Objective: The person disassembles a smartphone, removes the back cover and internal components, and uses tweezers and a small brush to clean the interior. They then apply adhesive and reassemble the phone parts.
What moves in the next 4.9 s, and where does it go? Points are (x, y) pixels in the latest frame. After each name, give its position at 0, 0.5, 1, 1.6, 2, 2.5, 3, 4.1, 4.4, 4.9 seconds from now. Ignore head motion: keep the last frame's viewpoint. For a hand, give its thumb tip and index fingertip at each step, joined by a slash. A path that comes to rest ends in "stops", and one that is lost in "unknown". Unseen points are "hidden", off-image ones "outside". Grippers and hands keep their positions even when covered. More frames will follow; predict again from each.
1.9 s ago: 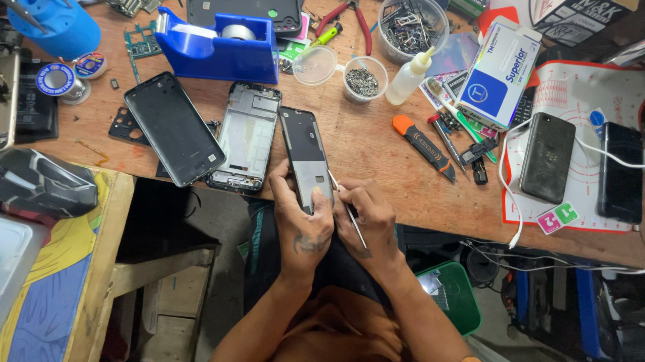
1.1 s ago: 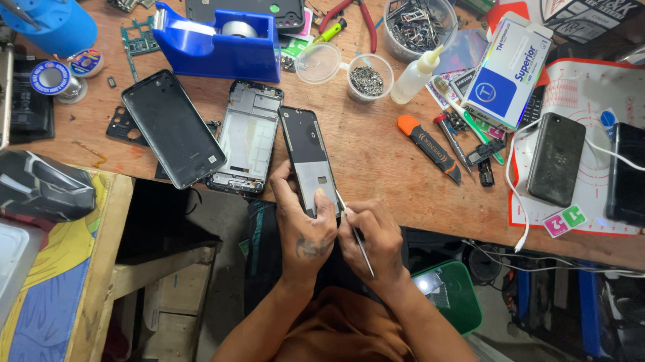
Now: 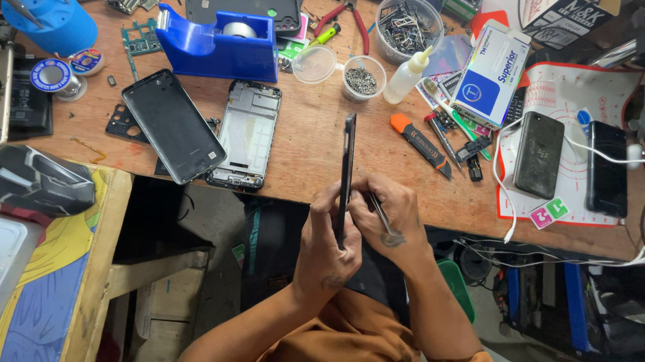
phone midframe with black and silver face: (346, 179) (326, 171) (314, 163) (311, 165) (312, 164) (334, 168) (320, 161) (328, 156) stops
metal tweezers: (380, 211) (404, 205) (382, 220) (382, 215) (379, 225) (370, 229) (376, 224) (419, 222) (411, 222) (437, 228)
left hand: (348, 218)/(336, 184) (333, 212)/(309, 178) (322, 202)/(298, 169) (321, 203)/(297, 169) (322, 203)/(297, 170) (338, 208)/(318, 172) (328, 199)/(305, 166) (317, 179)/(306, 148) (374, 222)/(378, 211) (320, 216)/(310, 241)
right hand: (352, 191)/(356, 188) (391, 175)/(370, 197) (345, 219)/(345, 214) (356, 201)/(347, 204) (349, 219)/(345, 214) (350, 234)/(355, 212) (356, 216)/(359, 212) (405, 206)/(382, 203) (409, 216)/(393, 222) (416, 219)/(405, 207)

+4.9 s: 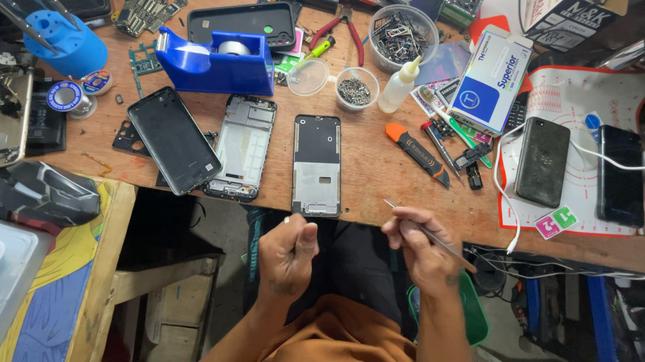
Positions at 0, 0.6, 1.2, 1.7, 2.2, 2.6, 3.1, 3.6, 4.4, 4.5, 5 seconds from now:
phone midframe with black and silver face: (316, 166) (316, 172) (334, 180) (326, 181) (311, 179) (308, 175) (305, 174) (297, 166) (322, 169) (319, 171) (327, 179)
metal tweezers: (431, 236) (377, 223) (360, 246) (335, 268) (381, 241) (359, 235) (350, 213) (344, 192) (360, 196) (354, 199) (375, 178)
left hand: (312, 225)/(305, 249) (297, 211)/(311, 224) (303, 208)/(306, 209) (328, 221)/(321, 179) (282, 195)/(336, 190) (277, 189)/(334, 191) (305, 198)/(318, 192) (292, 192)/(314, 175) (304, 173)/(308, 153) (304, 170)/(308, 154) (314, 175)/(298, 144)
right hand: (410, 227)/(400, 215) (368, 208)/(365, 197) (347, 229)/(360, 211) (335, 241)/(362, 222) (371, 220)/(381, 211) (338, 234)/(358, 207) (329, 225)/(347, 197) (326, 218)/(341, 188) (346, 204)/(354, 188) (340, 208)/(350, 189) (347, 186)/(354, 166)

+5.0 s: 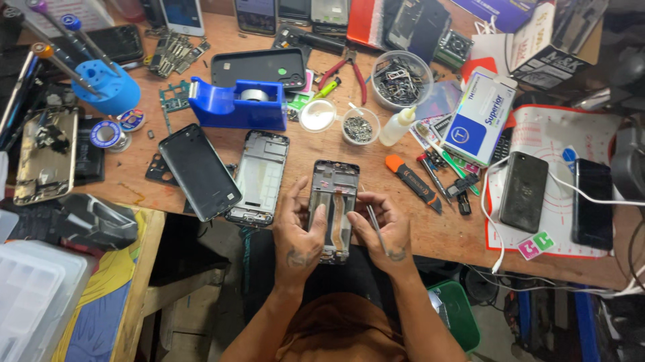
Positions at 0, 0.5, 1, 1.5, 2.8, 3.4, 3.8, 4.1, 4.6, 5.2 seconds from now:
phone midframe with black and silver face: (333, 210) (326, 206) (319, 203) (321, 206) (314, 202) (312, 203) (314, 203) (308, 197) (314, 197) (308, 202)
metal tweezers: (376, 226) (424, 213) (359, 193) (346, 189) stops
left hand: (322, 208)/(308, 180) (312, 199)/(307, 193) (304, 196)/(300, 200) (306, 199)/(299, 198) (299, 198)/(292, 193) (296, 198)/(290, 194) (297, 194)/(293, 190) (295, 195)/(286, 192) (314, 211)/(299, 207) (296, 205)/(277, 180)
right hand: (350, 216)/(357, 197) (391, 200)/(389, 190) (365, 204)/(379, 190) (348, 204)/(354, 188) (337, 205)/(342, 184) (334, 205)/(326, 188) (336, 210)/(333, 192) (327, 212)/(332, 199) (333, 202)/(336, 200) (338, 201)/(338, 198)

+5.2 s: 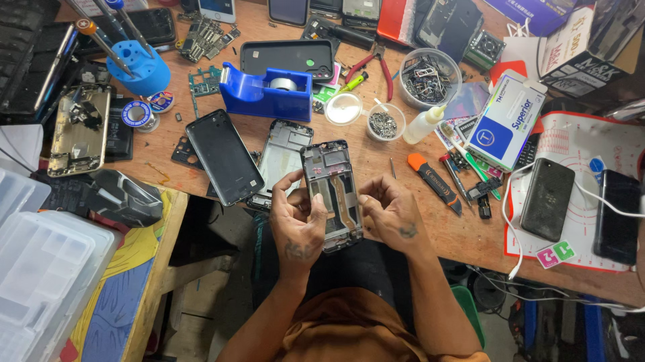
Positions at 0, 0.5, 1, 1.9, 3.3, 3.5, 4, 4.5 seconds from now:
left hand: (321, 197)/(303, 171) (326, 197)/(322, 179) (332, 184)/(329, 181) (306, 169)/(342, 172) (297, 171)/(336, 170) (299, 172)/(342, 172) (300, 172)/(341, 173) (297, 166)/(342, 170)
right hand: (361, 197)/(361, 194) (355, 185)/(356, 179) (352, 187)/(355, 181) (347, 191)/(347, 182) (338, 203)/(350, 180) (343, 188)/(353, 174) (346, 191)/(348, 191) (340, 208)/(341, 204)

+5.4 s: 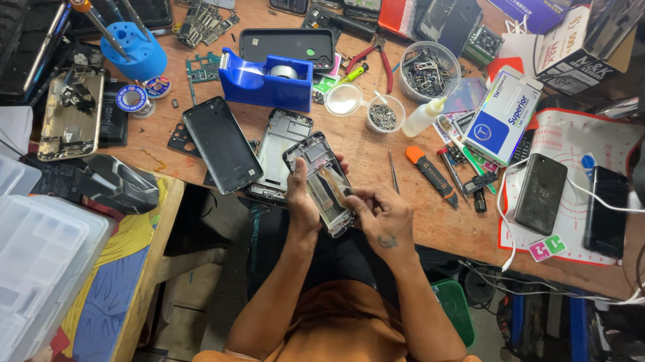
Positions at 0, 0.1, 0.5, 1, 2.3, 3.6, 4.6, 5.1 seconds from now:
phone midframe with black and silver face: (322, 184) (324, 181) (336, 172) (338, 174) (340, 180) (338, 177) stops
orange flex cable: (334, 186) (336, 184) (345, 178) (348, 182) (351, 188) (356, 185) (363, 194) (362, 199)
left hand: (294, 158)/(332, 153) (303, 166)/(330, 150) (324, 173)/(352, 156) (319, 170)/(357, 161) (330, 183)/(354, 177) (330, 183)/(358, 156) (327, 173)/(354, 171) (329, 179)/(354, 157)
right hand: (350, 201)/(355, 192) (354, 190)/(357, 186) (354, 190)/(363, 193) (359, 202)/(365, 211) (352, 162)/(348, 152) (374, 194)/(376, 191) (366, 199)/(353, 177) (358, 205)/(357, 200)

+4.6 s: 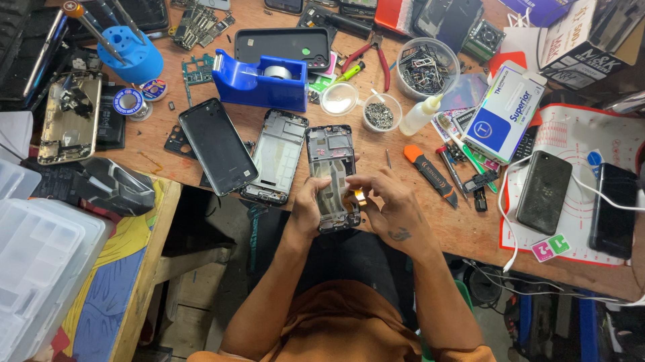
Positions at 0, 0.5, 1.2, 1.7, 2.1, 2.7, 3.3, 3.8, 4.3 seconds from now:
phone midframe with black and silver face: (334, 178) (333, 178) (333, 180) (327, 177) (330, 178) (336, 187) (306, 151) (291, 149) (283, 151)
orange flex cable: (359, 195) (357, 200) (399, 199) (424, 175) (416, 175) (400, 175) stops
black phone back cover: (218, 147) (218, 147) (218, 147) (218, 147) (218, 147) (218, 147) (211, 148) (205, 144) (192, 145)
left hand: (325, 173)/(353, 171) (326, 180)/(352, 157) (327, 185)/(354, 157) (325, 176)/(344, 156) (321, 172)/(347, 158) (338, 188)/(351, 187) (252, 188)/(228, 171) (215, 194)/(208, 190) (209, 184)/(204, 187)
right hand: (363, 200)/(349, 178) (355, 206)/(354, 201) (378, 192)/(380, 184) (426, 174)/(428, 177) (411, 172)/(423, 184) (348, 205)/(360, 190) (314, 176)/(328, 157) (303, 167)/(310, 151) (282, 174)/(296, 164)

